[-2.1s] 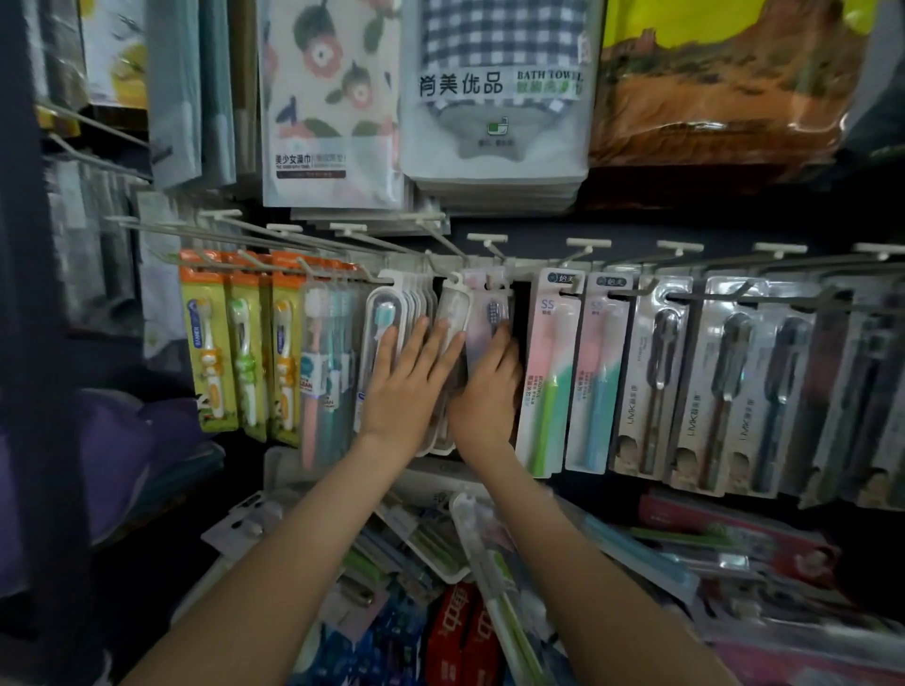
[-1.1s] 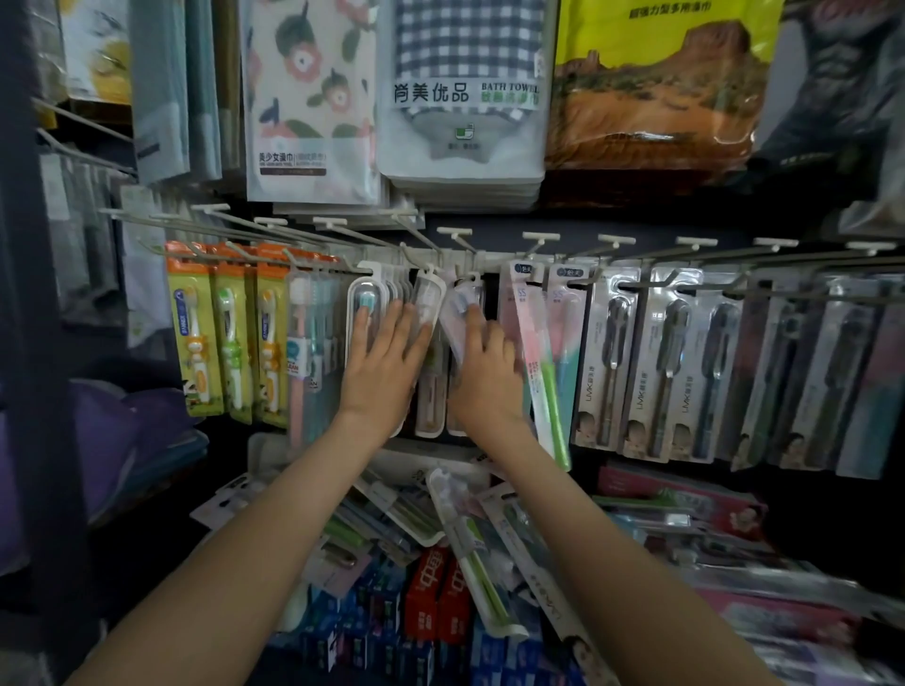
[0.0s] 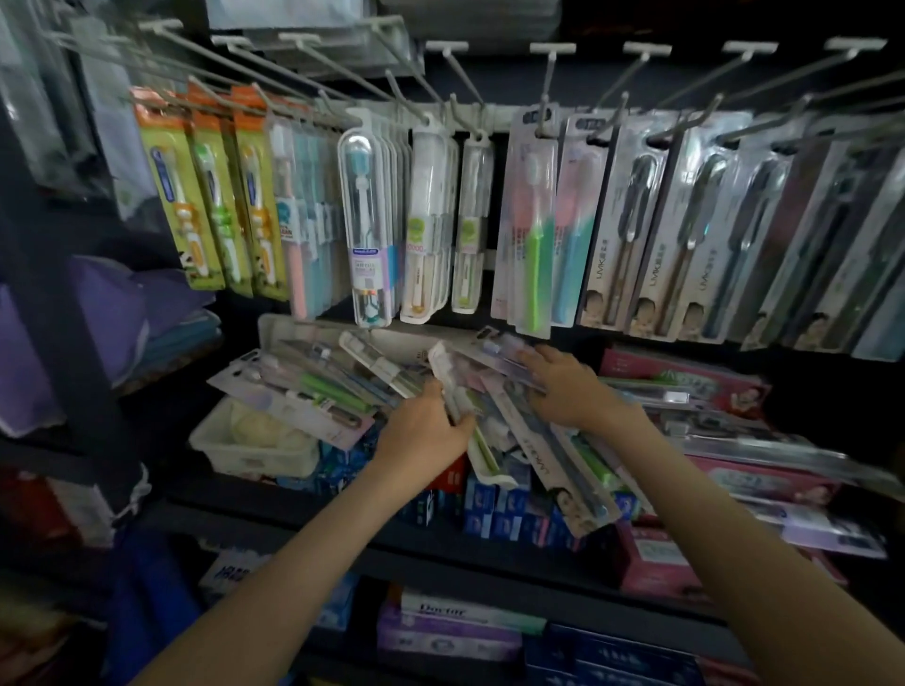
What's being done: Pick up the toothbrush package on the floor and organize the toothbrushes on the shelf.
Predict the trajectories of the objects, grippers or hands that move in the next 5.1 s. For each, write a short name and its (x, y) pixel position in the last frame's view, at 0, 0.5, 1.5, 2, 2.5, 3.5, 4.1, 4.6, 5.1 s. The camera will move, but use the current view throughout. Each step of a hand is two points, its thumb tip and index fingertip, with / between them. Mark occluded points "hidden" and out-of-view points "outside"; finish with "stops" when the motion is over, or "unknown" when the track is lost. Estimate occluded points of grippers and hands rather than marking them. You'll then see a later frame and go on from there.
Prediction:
lilac pack with blue toothbrush: (530, 368) (538, 390) stops
clear toothbrush case with green label: (467, 413) (463, 414) (478, 262) (463, 257) (461, 231) (459, 223) (459, 223) hidden hidden
clear toothbrush case with green label: (382, 365) (382, 365) (382, 365) (382, 365) (382, 365) (354, 375) (374, 317) (477, 242) (469, 250)
left hand: (474, 403)/(452, 388) (481, 412)/(466, 400) (429, 243)/(412, 154) (407, 209)/(382, 148) (377, 272)/(380, 190) (358, 410)/(335, 366) (403, 354)/(413, 328) (416, 233)/(395, 145) (389, 231)/(382, 127)
right hand: (527, 390)/(514, 344) (485, 388)/(488, 351) (455, 243)/(493, 136) (428, 229)/(469, 128) (451, 237)/(484, 160) (412, 409)/(401, 363) (393, 393)/(399, 287) (451, 263)/(487, 142) (441, 253)/(477, 153)

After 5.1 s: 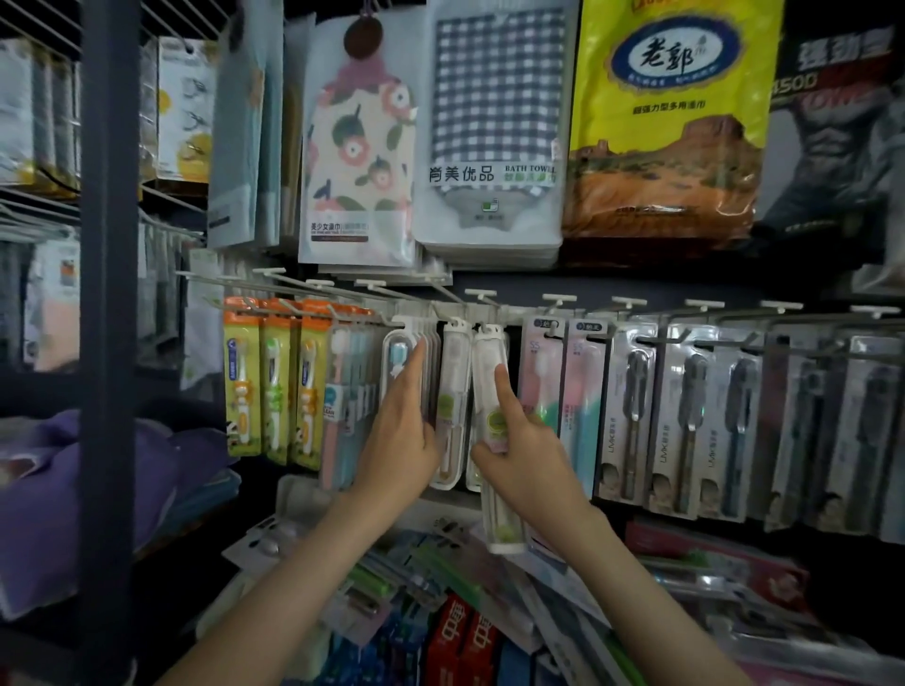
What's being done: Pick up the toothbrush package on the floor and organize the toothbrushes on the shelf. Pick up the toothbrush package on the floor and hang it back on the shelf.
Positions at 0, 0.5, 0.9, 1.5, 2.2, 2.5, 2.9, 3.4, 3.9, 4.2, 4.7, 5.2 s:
clear toothbrush case with green label: (496, 436) (484, 405) stops
left hand: (425, 416)/(430, 344) (408, 505)/(409, 428) outside unknown
right hand: (472, 438)/(502, 358) (465, 474)/(485, 401) outside unknown

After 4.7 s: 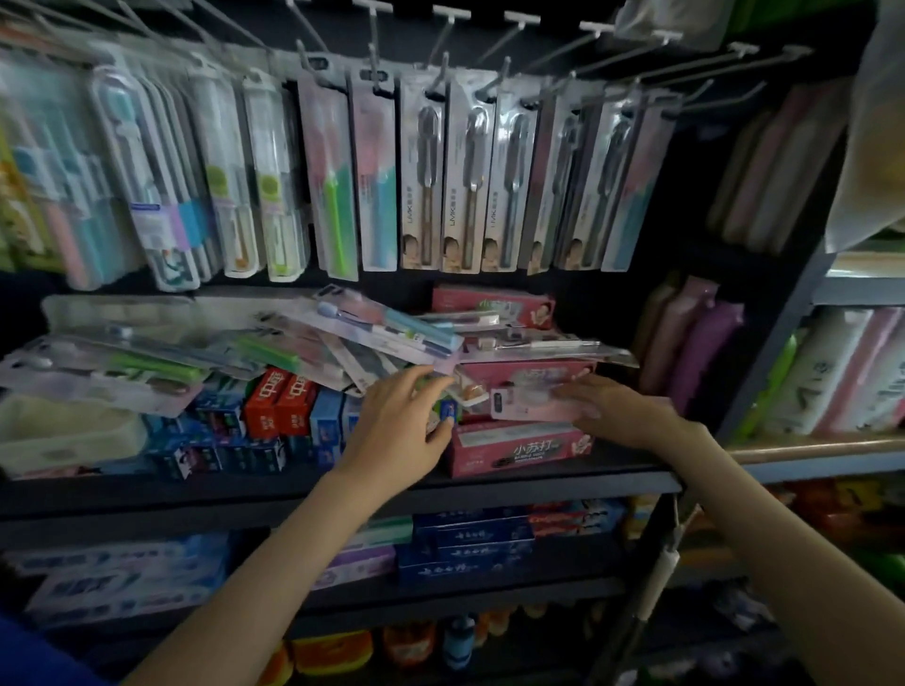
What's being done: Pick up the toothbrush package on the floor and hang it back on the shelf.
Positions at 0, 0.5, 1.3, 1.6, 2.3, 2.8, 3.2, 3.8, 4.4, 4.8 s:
pink-teal pack with pink toothbrush: (559, 405) (552, 410) (540, 439) stops
pink-teal pack with green toothbrush: (330, 173) (330, 173) (330, 173) (330, 173) (323, 150) (419, 291) (450, 325) (483, 337) stops
pink-teal pack with pink toothbrush: hidden hidden hidden hidden (316, 144) (316, 144) (316, 144) (352, 107) (336, 124) (314, 163)
left hand: (447, 420)/(448, 379) (516, 400)/(515, 357) (398, 301)/(395, 265) (326, 241)/(306, 187) (270, 198)/(252, 137) (334, 298)/(334, 253) (380, 338)/(384, 298) (278, 234)/(277, 170) (272, 215)/(253, 146) (305, 235)/(313, 227)
right hand: (575, 417)/(550, 383) (552, 411)/(533, 372) (477, 336)/(475, 302) (391, 244)/(390, 190) (335, 175)/(330, 110) (426, 299)/(407, 268) (443, 324)/(425, 309) (299, 186)/(350, 130) (330, 196)/(338, 114) (296, 242)/(312, 155)

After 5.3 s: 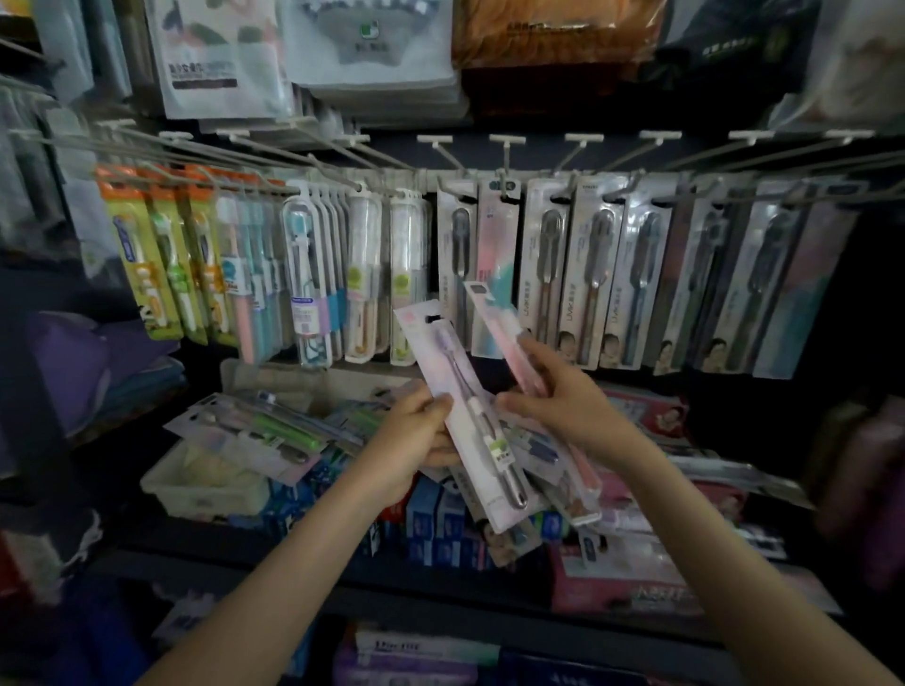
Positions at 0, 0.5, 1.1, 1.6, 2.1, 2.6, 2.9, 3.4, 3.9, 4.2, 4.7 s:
pink-teal pack with pink toothbrush: (530, 389) (637, 417) (665, 411) hidden hidden hidden hidden hidden (637, 373) stops
lilac pack with purple toothbrush: (468, 414) (517, 438) (537, 432) (734, 363) (813, 323) (691, 411) (651, 428) (638, 420) hidden hidden hidden
pink-teal pack with teal toothbrush: (495, 262) (495, 262) (495, 262) (495, 262) (495, 262) (495, 262) (495, 262) (495, 262) (500, 257) (500, 273) (482, 277)
left hand: (453, 393)/(469, 386) (499, 413)/(511, 410) (528, 411)/(536, 405) (711, 375)/(700, 333) (715, 337)/(726, 272) (673, 361)/(654, 337) (634, 433)/(623, 406) (617, 402)/(611, 370) (524, 293)/(486, 268) (522, 290)/(485, 278) (509, 290)/(476, 289)
right hand: (494, 397)/(515, 330) (607, 445)/(593, 397) (593, 401)/(581, 375) (707, 346)/(729, 344) (789, 321)/(841, 266) (683, 422)/(663, 376) (642, 439)/(620, 401) (648, 411)/(641, 372) (587, 333)/(577, 304) (581, 324)/(570, 295) (540, 313)/(531, 284)

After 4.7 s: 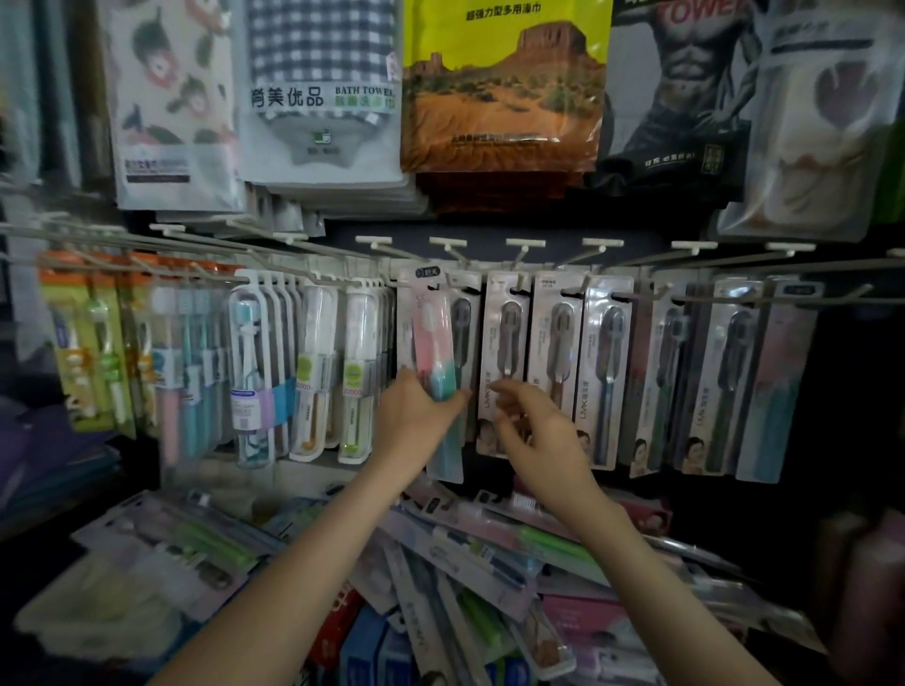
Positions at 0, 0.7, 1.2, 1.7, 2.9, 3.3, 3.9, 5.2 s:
pink-teal pack with teal toothbrush: (437, 371) (505, 419) (504, 426) (504, 418) (457, 482) (467, 523) (476, 511) (494, 558)
left hand: (466, 385)/(432, 382) (413, 401)/(398, 385) (435, 384)/(401, 368) (419, 377)/(394, 379) (382, 467)/(401, 412) (431, 517)/(438, 466) (425, 504)/(407, 459) (482, 418)/(464, 385)
right hand: (497, 412)/(487, 381) (498, 404)/(498, 388) (495, 413)/(495, 402) (497, 404)/(509, 360) (458, 475)/(433, 438) (453, 497)/(442, 475) (473, 525)/(467, 479) (545, 434)/(566, 381)

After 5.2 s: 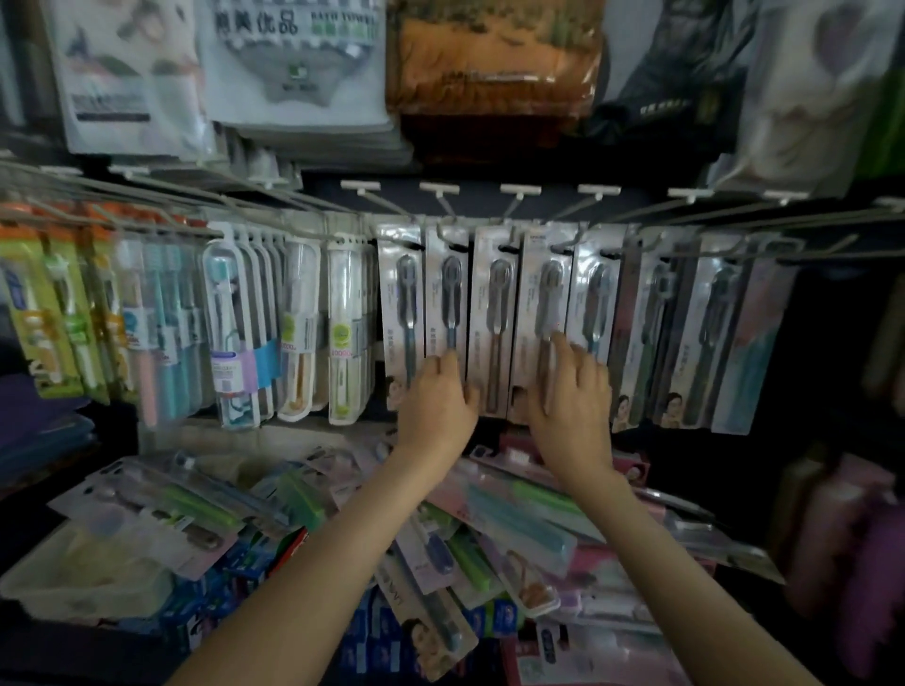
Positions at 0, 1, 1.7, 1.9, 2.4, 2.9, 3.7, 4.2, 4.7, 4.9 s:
white pack with brown toothbrush: (492, 322) (479, 320) (413, 352) (386, 354) (357, 353) (362, 322) (387, 330) (383, 322) (401, 319) (393, 312)
left hand: (471, 375)/(453, 343) (489, 339)/(466, 343) (425, 379)/(392, 358) (395, 381)/(365, 373) (378, 378)/(353, 369) (378, 358)/(343, 319) (322, 387)/(301, 333) (351, 394)/(341, 336) (395, 382)/(402, 324) (388, 380)/(394, 319)
right hand: (534, 390)/(555, 337) (557, 347)/(578, 296) (552, 341)/(581, 298) (521, 350)/(552, 307) (443, 338)/(460, 301) (374, 312)/(368, 312) (413, 298)/(399, 301) (405, 302)/(397, 309) (393, 386)/(426, 344) (392, 401)/(408, 356)

